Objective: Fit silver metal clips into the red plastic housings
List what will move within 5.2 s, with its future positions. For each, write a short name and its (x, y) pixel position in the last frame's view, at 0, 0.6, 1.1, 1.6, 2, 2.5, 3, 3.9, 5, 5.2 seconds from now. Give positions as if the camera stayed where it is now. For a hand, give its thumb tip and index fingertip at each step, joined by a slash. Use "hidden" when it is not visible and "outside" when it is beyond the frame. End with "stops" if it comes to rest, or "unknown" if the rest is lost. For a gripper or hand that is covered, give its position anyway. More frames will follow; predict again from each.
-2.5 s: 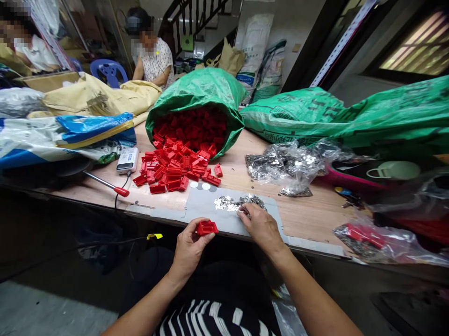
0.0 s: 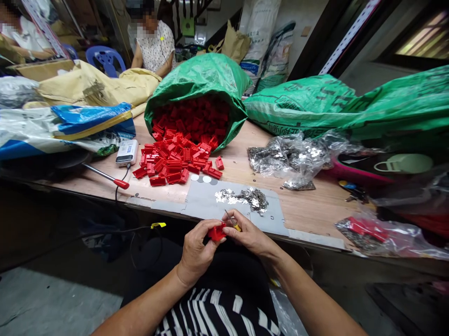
red plastic housing: (217, 232) (216, 227) (210, 222) (211, 222) (211, 222) (209, 221) (214, 219) (213, 220) (208, 213) (208, 213)
small yellow-handled screwdriver: (234, 224) (239, 221) hidden hidden hidden (236, 206) (238, 212) (236, 219) (217, 218) (215, 218)
silver metal clip: hidden hidden hidden hidden hidden (229, 203) (224, 219) hidden hidden hidden
left hand: (222, 236)/(223, 224) (222, 233)/(218, 220) (216, 227)/(212, 216) (218, 227)/(213, 216) (218, 227)/(214, 216) (216, 225)/(212, 213) (219, 225)/(215, 206) (220, 228)/(216, 210) (212, 218)/(218, 203) (210, 218)/(216, 205)
right hand: (223, 227)/(225, 222) (229, 223)/(226, 218) (237, 201)/(237, 202) (238, 203)/(237, 203) (237, 205)/(234, 206) (231, 208)/(228, 208) (225, 216)/(225, 214) (223, 221)/(226, 219) (222, 219)/(216, 219) (220, 218)/(217, 219)

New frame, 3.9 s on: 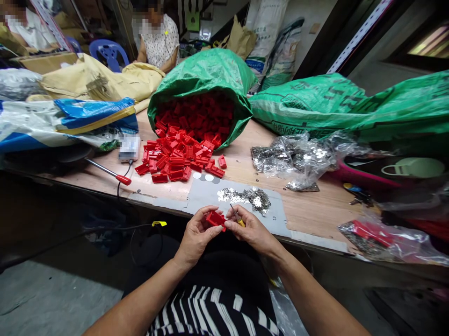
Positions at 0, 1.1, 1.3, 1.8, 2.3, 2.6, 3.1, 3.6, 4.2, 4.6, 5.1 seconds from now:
red plastic housing: (215, 219) (210, 211) (210, 212) (208, 212) (209, 210) (209, 210) (211, 210) (212, 209) (210, 209) (213, 210) (214, 213)
small yellow-handled screwdriver: (239, 218) (218, 217) (217, 217) hidden hidden hidden (218, 216) (218, 214) hidden hidden hidden
left hand: (222, 227)/(218, 209) (214, 217)/(220, 202) (212, 217)/(218, 204) (214, 216)/(217, 205) (213, 216)/(216, 204) (213, 216)/(216, 204) (214, 216)/(219, 202) (215, 217)/(220, 202) (218, 207)/(214, 204) (208, 203)/(212, 205) (207, 206)/(215, 207)
right hand: (225, 220)/(228, 218) (223, 219)/(218, 218) (222, 218)/(218, 218) (221, 217)/(217, 217) (221, 217)/(217, 217) (222, 217)/(217, 218) (225, 217)/(218, 219) (225, 214)/(219, 218) (229, 210)/(224, 204) (224, 215)/(216, 199) (224, 218)/(215, 206)

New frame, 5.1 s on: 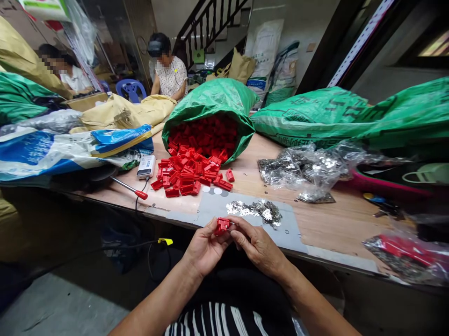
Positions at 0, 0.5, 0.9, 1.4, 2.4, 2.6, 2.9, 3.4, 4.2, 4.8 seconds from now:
red plastic housing: (223, 226) (224, 229) (232, 243) (291, 270) hidden hidden hidden hidden hidden hidden
red plastic housing: hidden hidden (196, 187) (196, 187) (200, 186) (200, 189) (201, 187) (200, 186) (215, 199) (226, 220)
small yellow-handled screwdriver: hidden hidden hidden (318, 286) (301, 279) hidden hidden hidden hidden hidden
left hand: (216, 219)/(224, 219) (217, 221)/(223, 221) (228, 234)/(230, 236) (245, 260)/(243, 253) (204, 197)/(203, 188) (203, 197)/(203, 193) (205, 195)/(202, 191) (202, 191)/(201, 190) (215, 206)/(212, 205) (229, 225)/(222, 224)
right hand: (233, 231)/(224, 218) (233, 231)/(225, 223) (241, 238)/(234, 243) (295, 275)/(293, 273) (292, 277)/(292, 284) (281, 260)/(278, 262) (273, 230)/(275, 226) (265, 223)/(263, 220) (276, 225)/(271, 221) (266, 221)/(265, 219)

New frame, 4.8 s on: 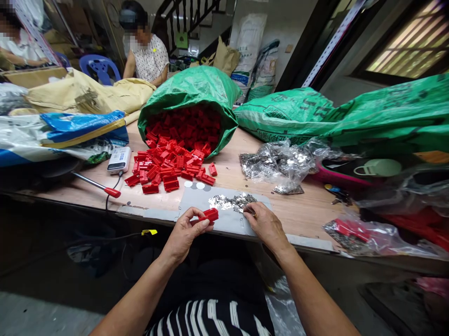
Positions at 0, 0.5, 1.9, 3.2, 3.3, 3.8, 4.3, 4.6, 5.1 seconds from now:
red plastic housing: (208, 216) (209, 221) (202, 220) (209, 230) (210, 231) (210, 231) (212, 240) (218, 226) (214, 232)
small yellow-handled screwdriver: hidden hidden (253, 220) (224, 225) (224, 225) (232, 220) (229, 228) (236, 223) (232, 225)
silver metal clip: hidden hidden (245, 219) (217, 224) (217, 225) hidden hidden hidden hidden
left hand: (211, 219)/(204, 219) (212, 225)/(202, 223) (208, 226)/(197, 208) (206, 221)/(212, 223) (207, 222)/(213, 224) (207, 222)/(215, 218) (214, 227)/(219, 222) (215, 226)/(220, 220) (220, 236)/(222, 223)
right hand: (246, 212)/(245, 211) (248, 214)/(247, 213) (251, 220)/(248, 218) (222, 225)/(216, 226) (222, 226)/(216, 227) (224, 222)/(222, 221) (218, 231)/(224, 230) (224, 225)/(230, 226) (221, 226)/(227, 225)

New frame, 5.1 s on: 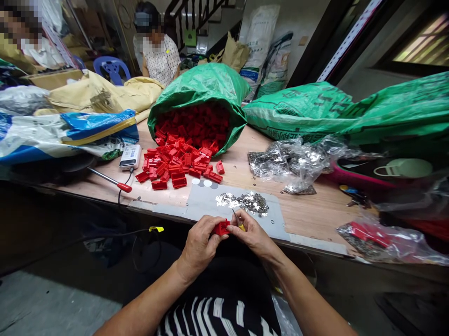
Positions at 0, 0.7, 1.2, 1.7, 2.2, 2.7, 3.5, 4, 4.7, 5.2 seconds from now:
red plastic housing: (222, 229) (224, 232) (222, 228) (212, 219) (211, 219) (212, 219) (208, 216) (208, 217) (208, 218) (211, 222)
small yellow-handled screwdriver: (239, 223) (242, 229) (240, 227) (236, 225) (232, 223) (228, 221) (224, 219) (219, 222) (219, 220) hidden
silver metal clip: hidden hidden hidden hidden (231, 202) (221, 223) hidden hidden hidden hidden
left hand: (227, 233)/(229, 221) (227, 238)/(230, 225) (222, 233)/(222, 220) (214, 221)/(213, 208) (211, 217)/(209, 203) (212, 217)/(212, 202) (213, 222)/(213, 205) (214, 224)/(216, 208) (215, 225)/(216, 212) (209, 211)/(210, 215)
right hand: (228, 224)/(234, 223) (231, 230)/(234, 224) (232, 226)/(230, 223) (233, 202)/(233, 203) (234, 204)/(232, 205) (223, 223)/(223, 226) (226, 222)/(219, 215) (223, 224)/(217, 223) (221, 222)/(216, 220) (221, 228)/(213, 211)

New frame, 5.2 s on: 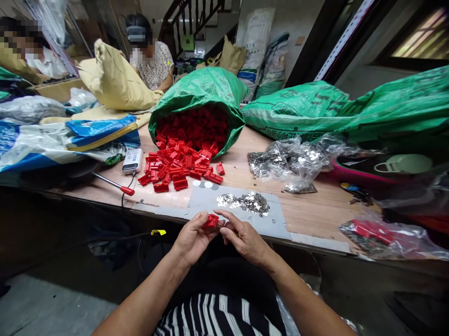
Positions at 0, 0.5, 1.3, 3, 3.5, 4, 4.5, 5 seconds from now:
red plastic housing: (212, 222) (212, 224) (219, 234) hidden hidden hidden hidden hidden
red plastic housing: (180, 185) (180, 185) (180, 185) (49, 244) (187, 198) (200, 213) stops
small yellow-handled screwdriver: hidden hidden hidden (265, 245) (245, 218) hidden hidden hidden
left hand: (209, 212)/(211, 216) (208, 215)/(214, 217) (220, 225)/(218, 229) (68, 224)/(71, 213) (192, 196)/(189, 189) (204, 218)/(203, 199) (207, 218)/(203, 202) (207, 216)/(203, 205)
right hand: (222, 228)/(214, 212) (221, 228)/(213, 219) (225, 237)/(223, 236) (255, 247)/(250, 249) (239, 216)/(235, 216) (227, 207)/(223, 204) (222, 203)/(222, 203) (225, 200)/(223, 201)

